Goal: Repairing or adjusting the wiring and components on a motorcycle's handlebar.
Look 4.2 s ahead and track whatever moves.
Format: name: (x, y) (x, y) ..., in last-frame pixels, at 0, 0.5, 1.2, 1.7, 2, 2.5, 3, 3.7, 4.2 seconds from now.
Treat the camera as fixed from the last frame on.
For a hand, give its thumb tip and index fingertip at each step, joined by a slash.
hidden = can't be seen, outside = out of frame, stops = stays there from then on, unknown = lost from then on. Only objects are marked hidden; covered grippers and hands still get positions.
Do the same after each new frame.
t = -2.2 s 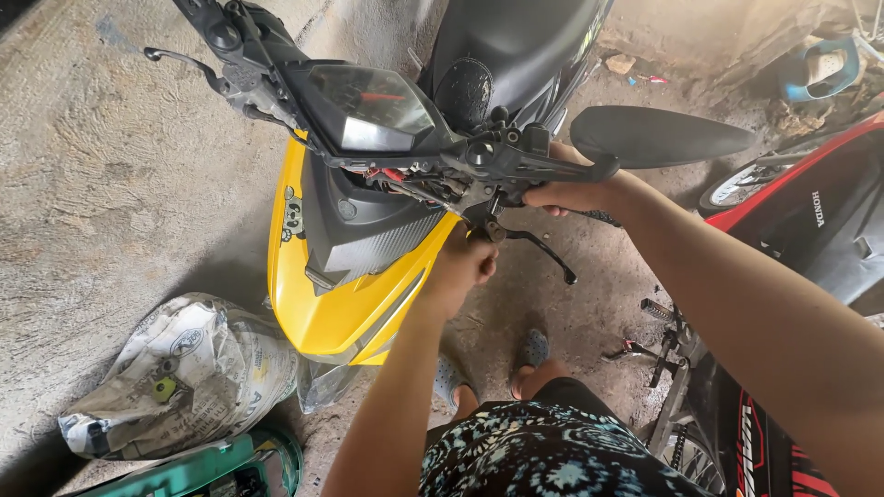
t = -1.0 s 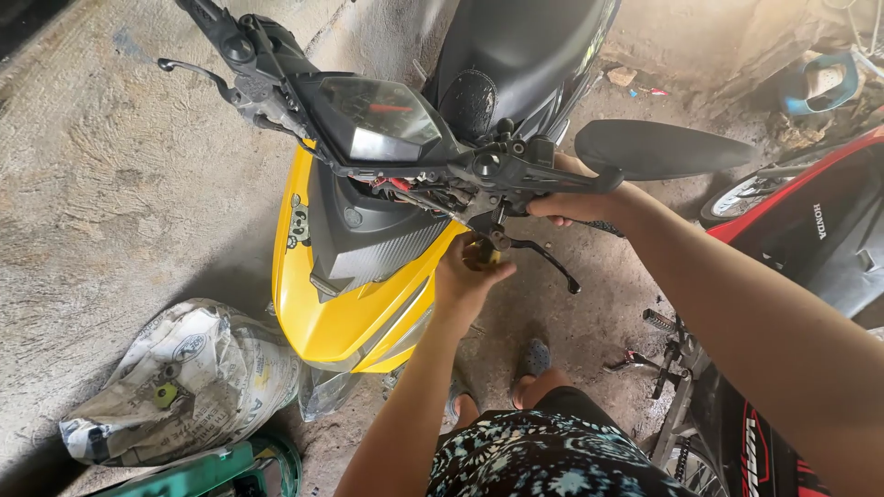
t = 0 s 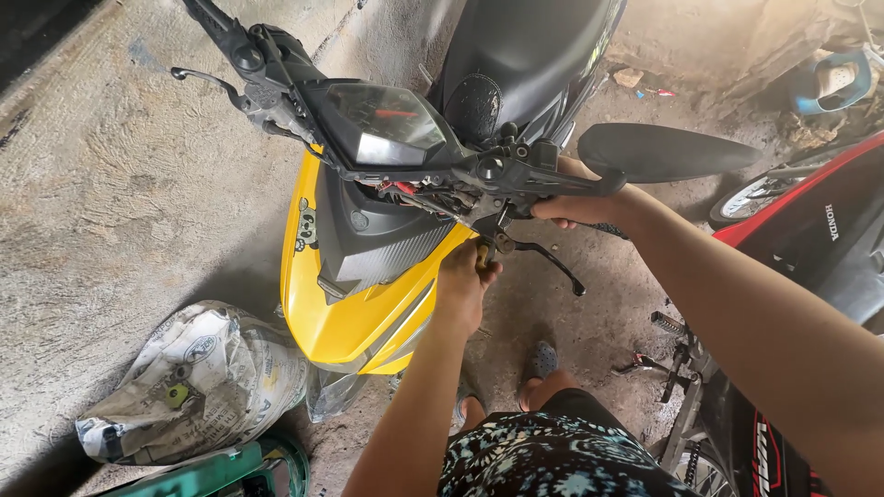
left hand: (473, 246)/(485, 252) (475, 242)/(493, 248) (509, 264)/(500, 253) (513, 266)/(501, 264) (508, 271)/(495, 257) (511, 271)/(495, 258) (514, 269)/(495, 258) (508, 264)/(479, 235) (519, 274)/(501, 261)

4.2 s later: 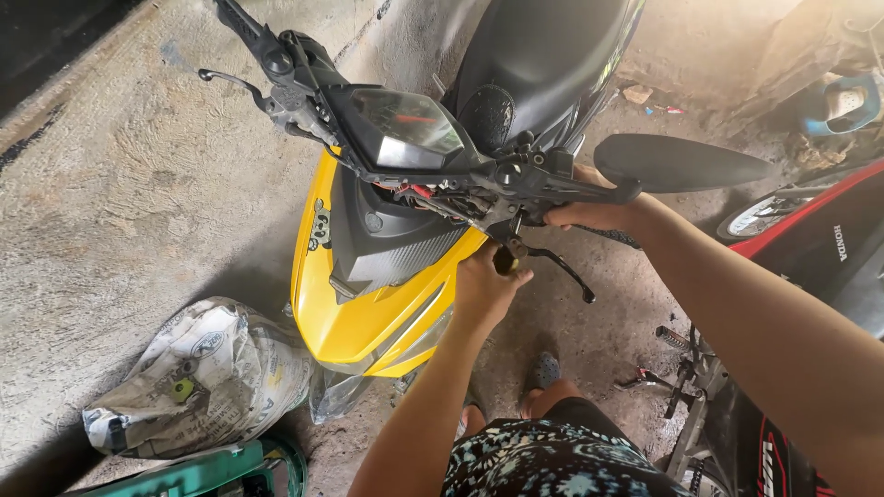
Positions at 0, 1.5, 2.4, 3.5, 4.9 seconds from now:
yellow and black screwdriver: (504, 258) (503, 254) (510, 242) stops
left hand: (530, 274)/(512, 261) (519, 262)/(501, 249) (563, 129)/(537, 141) (576, 116)/(550, 140) (575, 116)/(552, 149)
right hand: (551, 221)/(548, 193) (523, 261)/(509, 263) (493, 241)/(503, 242) (527, 252)/(510, 243) (532, 250)/(514, 242)

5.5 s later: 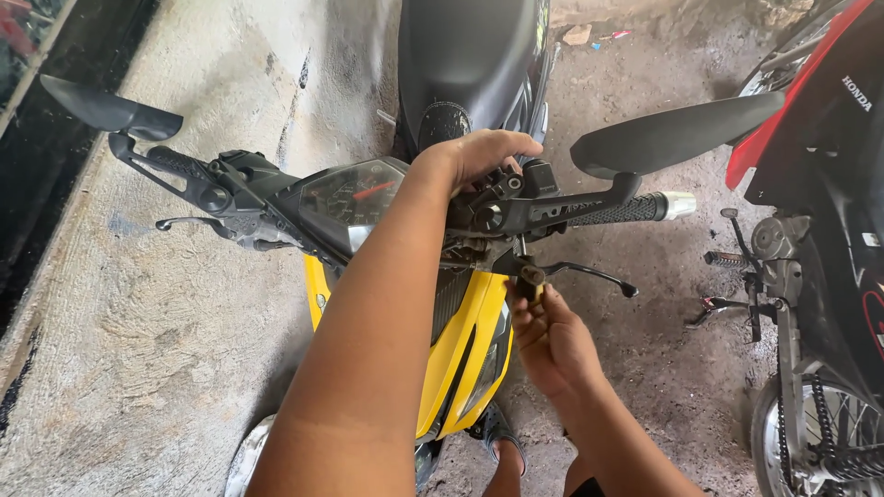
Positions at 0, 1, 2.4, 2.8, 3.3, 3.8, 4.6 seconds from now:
right hand: (552, 287)/(528, 278) (543, 293)/(528, 281) (512, 294)/(519, 290) (522, 287)/(514, 295) (541, 282)/(504, 281) (544, 296)/(527, 282) (550, 289)/(531, 282)

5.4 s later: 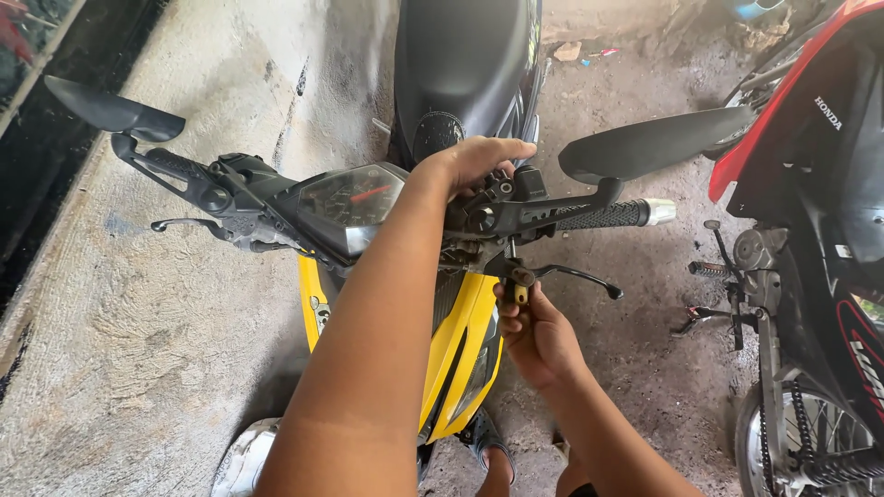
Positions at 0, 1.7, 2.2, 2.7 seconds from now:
right hand: (539, 283)/(515, 277) (666, 131)/(674, 155) (545, 162)/(474, 143) (516, 185)/(462, 163)

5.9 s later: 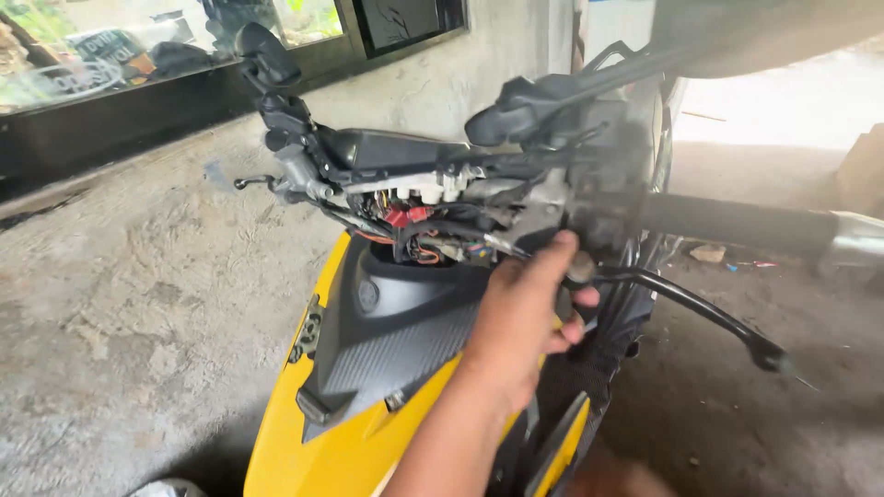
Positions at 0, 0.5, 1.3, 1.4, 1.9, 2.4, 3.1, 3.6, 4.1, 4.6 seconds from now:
yellow and black screwdriver: (564, 300) (571, 292) (571, 305) (589, 308) (544, 307) (575, 312) (572, 306) (543, 301) (518, 285) (535, 289)
left hand: (565, 241)/(580, 266) (597, 314)/(568, 271) (563, 325)/(539, 270) (597, 320)/(543, 268) (573, 309)/(541, 278) (596, 295)/(586, 264) (591, 295)/(581, 259) (572, 297)/(552, 267) (538, 294)/(504, 253) (561, 295)/(528, 254)

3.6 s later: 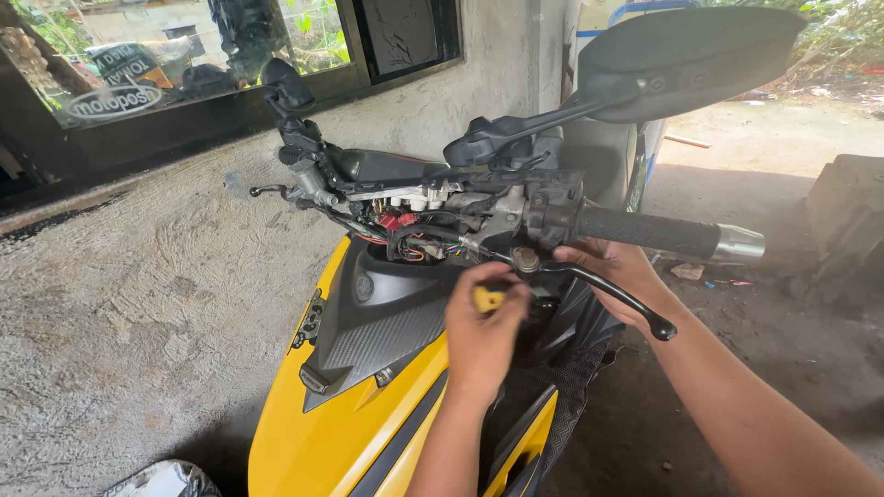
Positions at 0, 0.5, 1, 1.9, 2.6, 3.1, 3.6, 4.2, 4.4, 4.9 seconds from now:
yellow and black screwdriver: (503, 297) (480, 282) (494, 285) (502, 285) stops
left hand: (525, 293)/(511, 268) (495, 289)/(470, 255) (515, 290)/(489, 256) (517, 287)/(483, 258) (525, 299)/(506, 278) (515, 302)/(494, 271) (512, 302)/(490, 284) (528, 299)/(501, 278) (511, 301)/(497, 281) (516, 305)/(494, 282)
right hand: (562, 251)/(556, 247) (557, 250)/(551, 247) (556, 248)/(550, 247) (553, 247)/(548, 243) (532, 268)/(525, 266) (531, 266)/(522, 264) (529, 266)/(513, 261) stops

